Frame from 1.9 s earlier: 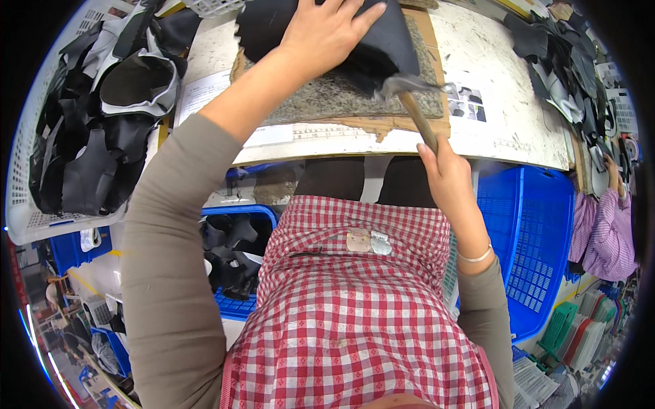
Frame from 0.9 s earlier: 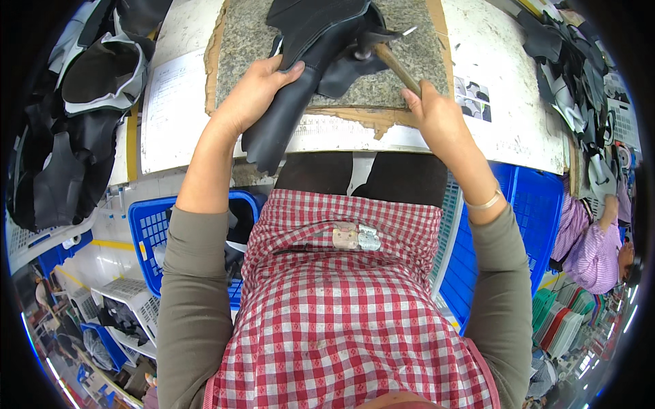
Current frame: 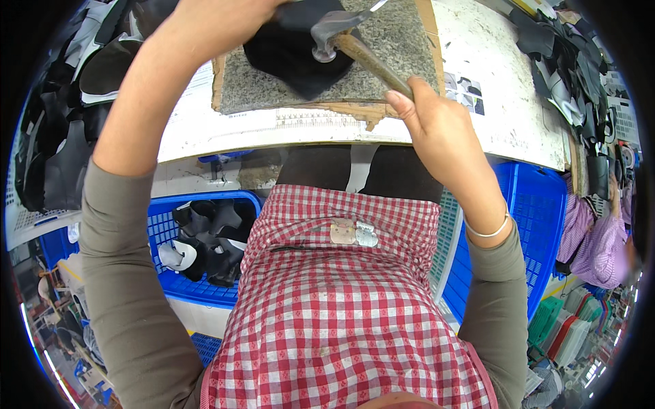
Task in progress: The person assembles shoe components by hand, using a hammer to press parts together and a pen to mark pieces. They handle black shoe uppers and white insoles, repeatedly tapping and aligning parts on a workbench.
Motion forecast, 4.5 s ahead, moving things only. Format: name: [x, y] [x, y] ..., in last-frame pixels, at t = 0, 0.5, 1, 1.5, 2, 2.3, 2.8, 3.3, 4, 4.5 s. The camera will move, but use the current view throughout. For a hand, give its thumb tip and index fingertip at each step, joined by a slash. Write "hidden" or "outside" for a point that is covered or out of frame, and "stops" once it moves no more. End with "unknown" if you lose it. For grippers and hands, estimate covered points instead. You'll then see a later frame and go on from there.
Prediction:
claw hammer with wooden handle: [368, 59] [412, 102] [407, 82] [430, 102] [392, 130] [442, 105] [492, 77] [499, 76] stops
black shoe upper with tongue label: [297, 46] [409, 47] [421, 53] [359, 66] [183, 283] [199, 255] hidden hidden hidden hidden
black shoe upper with white lining: [105, 70] [105, 70] [105, 70] [105, 70] [105, 70] [105, 70] [123, 65] outside [373, 39] [351, 38]
left hand: [278, 11]/outside [369, 70]/[396, 37] [386, 21]/[397, 17] [299, 39]/[326, 21] [197, 283]/[174, 271] [164, 181]/[149, 170] [100, 84]/[102, 86] [197, 22]/[224, 9] [362, 97]/[357, 63] [333, 79]/[332, 60]
right hand: [391, 106]/[413, 107] [413, 119]/[425, 123] [422, 97]/[438, 100] [436, 129]/[440, 142] [406, 160]/[411, 174] [447, 141]/[442, 132] [491, 97]/[495, 95] [412, 48]/[421, 52] [594, 360]/[592, 353] outside

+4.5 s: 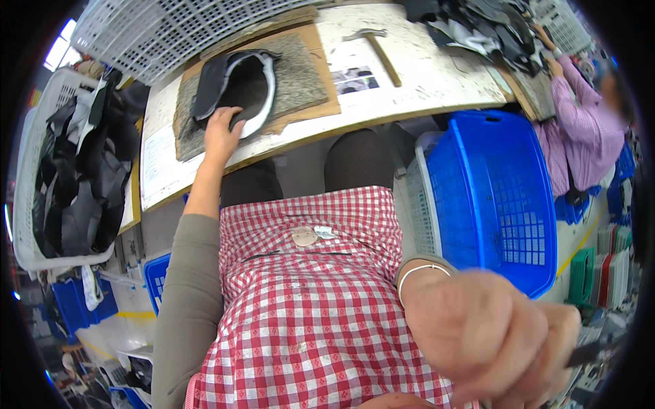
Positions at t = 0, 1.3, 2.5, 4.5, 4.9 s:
marking pen: [592, 351] [286, 84] [373, 112] [280, 96] [303, 86]
black shoe upper with white lining: [235, 90] [234, 72] [310, 32] stops
black shoe upper with white lining: hidden hidden [73, 213] [221, 99] [231, 95]
left hand: [244, 122]/[239, 109] [253, 91]/[249, 83] [82, 217]/[62, 205] [244, 98]/[234, 101] [256, 90]/[248, 92]
right hand: [523, 388]/[510, 383] [259, 91]/[271, 93] [340, 100]/[338, 105] [254, 106]/[265, 107] [273, 94]/[280, 97]

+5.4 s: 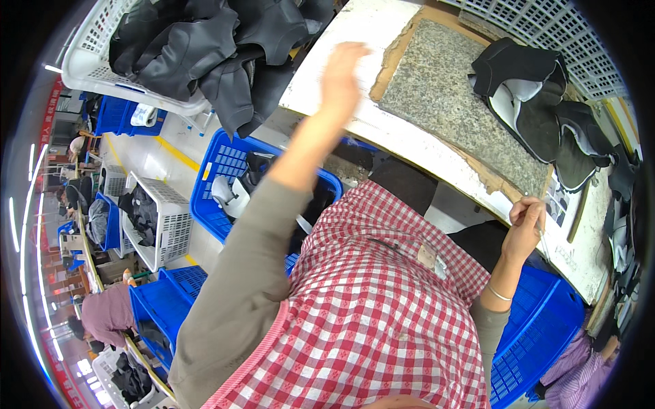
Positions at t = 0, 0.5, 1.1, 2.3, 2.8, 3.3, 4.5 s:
marking pen: [541, 237] [519, 242] [479, 133] [484, 129] [532, 204] [527, 226] [522, 240]
black shoe upper with white lining: [237, 87] [205, 60] [381, 78] [433, 75] [408, 40] [572, 103] [564, 137]
left hand: [365, 72]/[386, 51] [219, 70]/[234, 61] outside [451, 101]/[453, 89] [356, 8]/outside [567, 112]/[575, 92] [461, 103]/[470, 76]
right hand: [540, 201]/[524, 199] [503, 201]/[488, 203] [425, 107]/[436, 94] [456, 113]/[465, 123] [527, 181]/[514, 174] [524, 203]/[510, 194] [519, 219]/[503, 204]

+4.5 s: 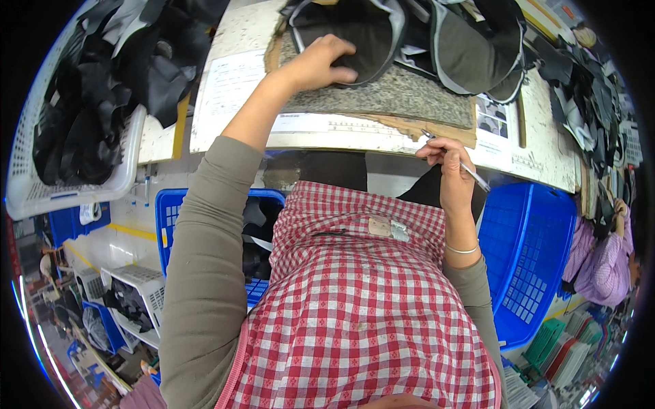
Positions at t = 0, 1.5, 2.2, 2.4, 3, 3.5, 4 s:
marking pen: [463, 167] [415, 87] [381, 83] [384, 84] [404, 89] stops
black shoe upper with white lining: [346, 36] [354, 33] outside [511, 23] [511, 42] stops
left hand: [354, 68]/[354, 41] [347, 38]/[338, 2] unknown
right hand: [449, 149]/[429, 142] [383, 72]/[389, 81] [362, 77]/[368, 79] [361, 79]/[367, 81] [373, 80]/[378, 85] stops

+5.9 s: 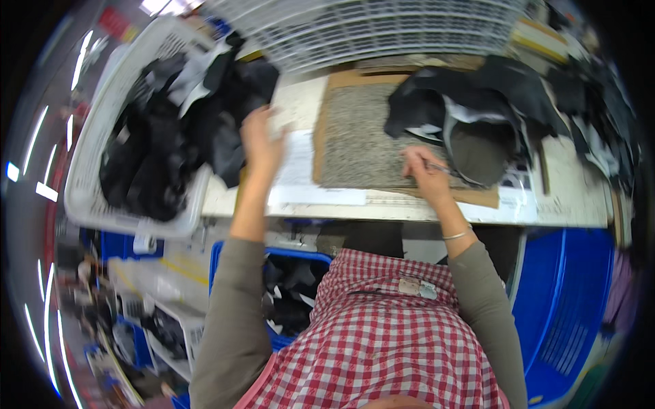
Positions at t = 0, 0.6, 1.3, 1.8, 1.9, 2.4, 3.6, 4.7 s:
marking pen: [430, 165] [411, 170] [436, 167] [429, 139] [407, 142] [375, 205] [461, 158] [386, 134]
black shoe upper with white lining: hidden [218, 129] [168, 90] [287, 88] [284, 91] [261, 111] [246, 150] [246, 150]
black shoe upper with white lining: hidden hidden [248, 156] [248, 156] [363, 154] [377, 179] [310, 124] [319, 140]
left hand: [282, 126]/[274, 108] [215, 134]/[216, 131] [130, 99]/[132, 92] [216, 25]/[216, 30] [213, 28]/[218, 24] [224, 97]/[231, 101] [344, 161]/[340, 141] [348, 145]/[343, 138]
right hand: [408, 154]/[401, 154] [389, 162]/[391, 161] [409, 157]/[403, 159] [394, 123]/[417, 101] [372, 131]/[385, 104] [358, 191]/[352, 190] [437, 135]/[416, 137] [357, 136]/[368, 140]

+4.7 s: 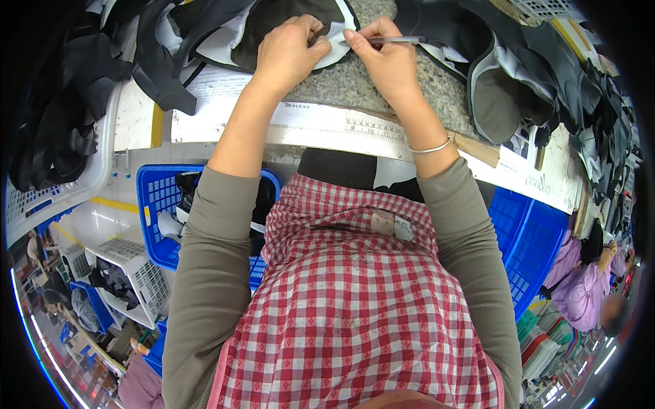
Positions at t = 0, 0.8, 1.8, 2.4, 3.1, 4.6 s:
marking pen: [391, 41] [402, 45] [412, 70] [434, 72] [444, 91] [449, 90]
black shoe upper with white lining: [159, 61] [159, 61] [173, 33] outside [353, 39] hidden
black shoe upper with white lining: [281, 31] [295, 16] [562, 42] [562, 42] [562, 42] hidden
left hand: [325, 42]/[318, 32] outside [220, 42]/[193, 34] [131, 13]/[136, 2] [374, 50]/[361, 34] unknown
right hand: [346, 34]/[361, 42] [354, 40]/[365, 48] [370, 60]/[379, 68] [405, 57]/[406, 64] [402, 78]/[417, 88] [412, 77]/[426, 91]

